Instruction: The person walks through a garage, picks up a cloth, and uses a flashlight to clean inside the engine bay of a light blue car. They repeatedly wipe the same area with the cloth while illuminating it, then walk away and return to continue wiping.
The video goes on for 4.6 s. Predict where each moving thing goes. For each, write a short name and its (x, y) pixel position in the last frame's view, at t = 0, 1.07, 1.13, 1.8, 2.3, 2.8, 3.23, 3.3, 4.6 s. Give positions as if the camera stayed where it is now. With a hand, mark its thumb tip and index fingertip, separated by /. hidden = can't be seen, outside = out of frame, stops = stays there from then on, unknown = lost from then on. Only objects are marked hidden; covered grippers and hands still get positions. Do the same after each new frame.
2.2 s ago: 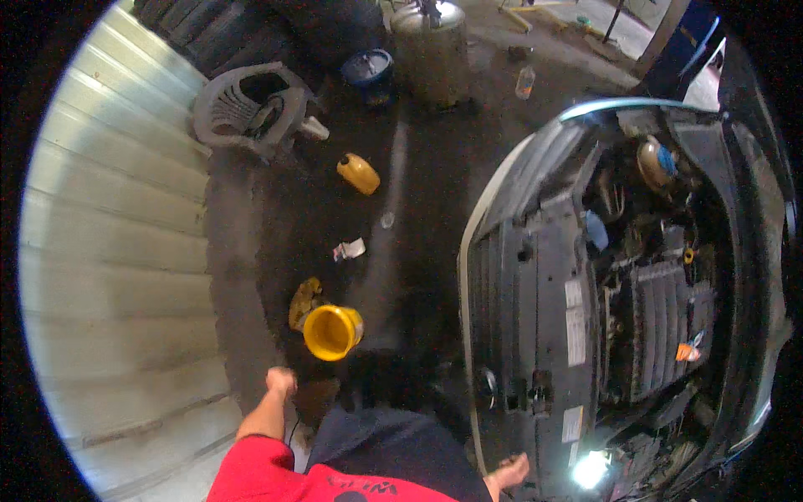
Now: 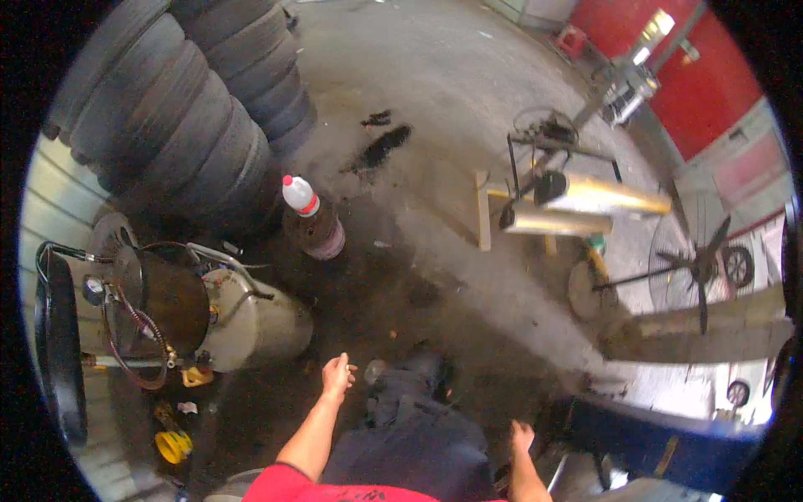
left hand: (343, 351)/(349, 356) (377, 109)/(371, 113) (368, 107)/(363, 115) (487, 52)/(486, 53) (560, 69)/(558, 70) (610, 112)/(608, 111) (690, 175)/(689, 177) (690, 178)/(688, 180) (712, 266)/(710, 265)
right hand: (509, 422)/(510, 425) (470, 89)/(466, 92) (479, 75)/(475, 80) (542, 139)/(541, 142) (580, 138)/(573, 143) (641, 167)/(636, 168) (646, 201)/(643, 201) (652, 207)/(649, 207) (700, 318)/(698, 320)

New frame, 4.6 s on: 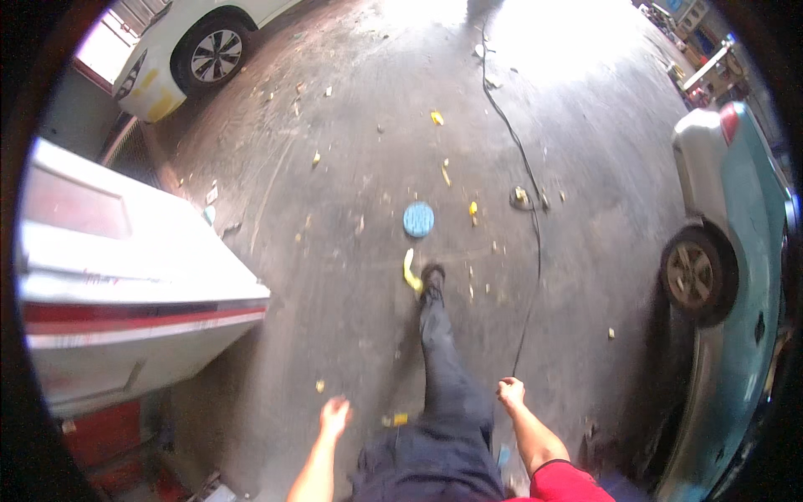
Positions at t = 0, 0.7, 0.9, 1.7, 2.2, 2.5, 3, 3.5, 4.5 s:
blue perforated sanding disc: (418, 220) (415, 229) (397, 231) outside outside outside outside outside outside
left hand: (346, 405)/(345, 402) (372, 368)/(373, 373) (387, 343)/(388, 346) outside outside outside outside outside outside
right hand: (499, 382)/(501, 381) (423, 225)/(429, 221) (414, 232)/(417, 236) outside outside outside outside outside outside

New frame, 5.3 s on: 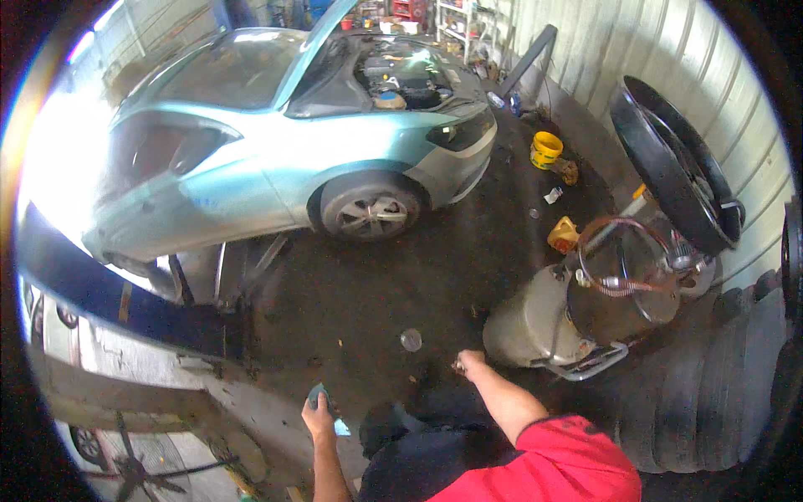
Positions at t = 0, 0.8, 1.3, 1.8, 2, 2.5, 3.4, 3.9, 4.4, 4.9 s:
blue perforated sanding disc: (326, 409) (464, 130) (498, 93) (473, 61) (459, 55) (434, 49) hidden hidden hidden hidden
small metal part: (458, 365) (533, 237) (575, 179) (553, 104) (536, 90) (440, 46) hidden hidden hidden hidden
left hand: (322, 393)/(323, 392) (464, 129)/(462, 133) (499, 90)/(495, 94) (474, 60)/(473, 62) (461, 54)/(458, 56) (435, 48)/(433, 50) (433, 66)/(433, 67) stops
right hand: (457, 357)/(454, 357) (538, 231)/(536, 231) (575, 176)/(576, 176) (551, 100)/(550, 102) (533, 87)/(532, 88) (438, 45)/(437, 46) (429, 45)/(426, 45) stops

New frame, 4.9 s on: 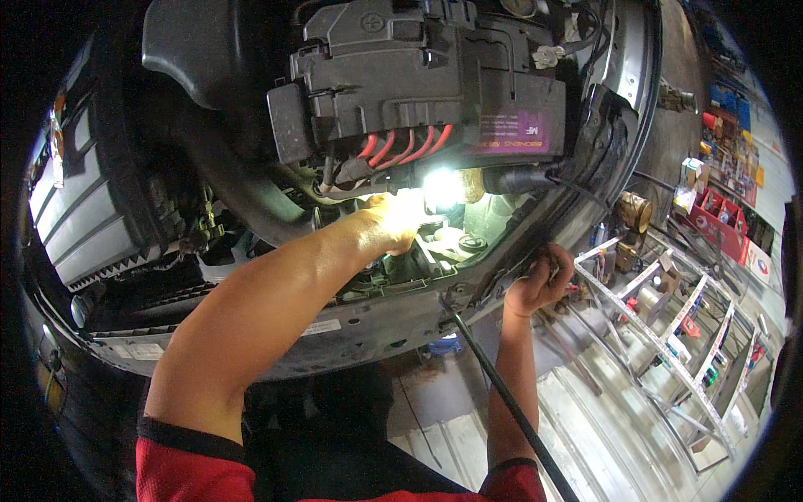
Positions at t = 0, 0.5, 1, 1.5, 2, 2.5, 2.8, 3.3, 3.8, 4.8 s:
blue perforated sanding disc: hidden hidden hidden hidden (402, 264) (316, 292) (307, 310) (344, 296) (413, 247) hidden
small metal part: hidden hidden hidden hidden (552, 284) (455, 362) (428, 360) (377, 355) hidden hidden
left hand: (389, 240)/(423, 220) (426, 243)/(429, 214) (442, 206)/(444, 205) (393, 245)/(395, 230) (386, 277)/(395, 241) (309, 289)/(319, 252) (293, 325)/(288, 271) (314, 344)/(313, 314) (378, 249)/(370, 237) (414, 226)/(409, 225)
right hand: (546, 261)/(549, 249) (546, 261)/(550, 248) (547, 261)/(552, 246) (548, 258)/(551, 246) (560, 263)/(562, 246) (444, 348)/(451, 331) (335, 359)/(339, 349) (342, 353)/(349, 339) (522, 296)/(523, 292) (516, 276)/(515, 273)

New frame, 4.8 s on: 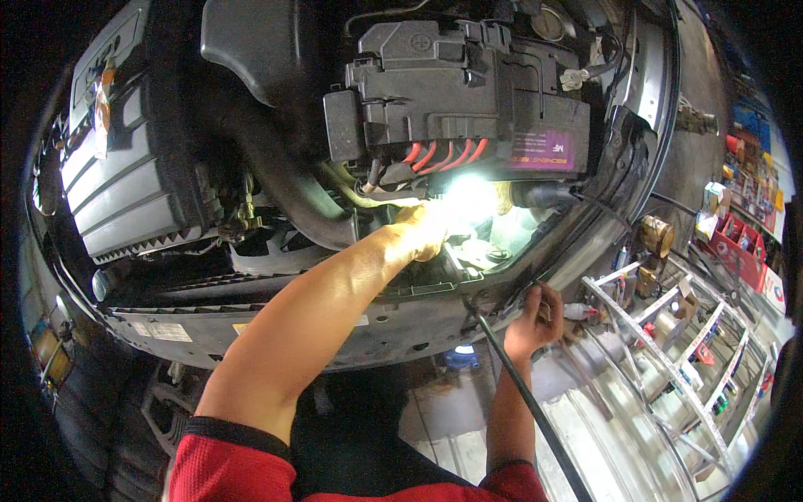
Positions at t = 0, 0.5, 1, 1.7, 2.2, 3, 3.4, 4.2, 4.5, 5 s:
left hand: (443, 235)/(439, 235) (479, 212)/(484, 205) (468, 225)/(467, 221) (474, 228)/(478, 214) (460, 232)/(470, 221) (481, 229)/(476, 225) (479, 223)/(483, 211) stops

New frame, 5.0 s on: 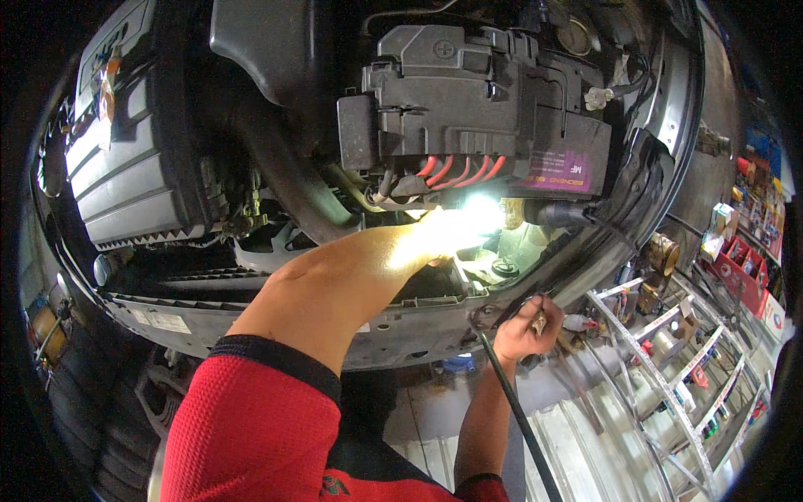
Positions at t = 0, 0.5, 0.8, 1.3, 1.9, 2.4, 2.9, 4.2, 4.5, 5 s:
left hand: (490, 234)/(496, 223) (487, 229)/(495, 221) (483, 233)/(492, 229) (481, 245)/(491, 233) (479, 251)/(481, 234) (497, 240)/(494, 229) (486, 232)/(493, 229) (485, 232)/(497, 224) (481, 236)/(489, 227) (494, 230)/(490, 227)

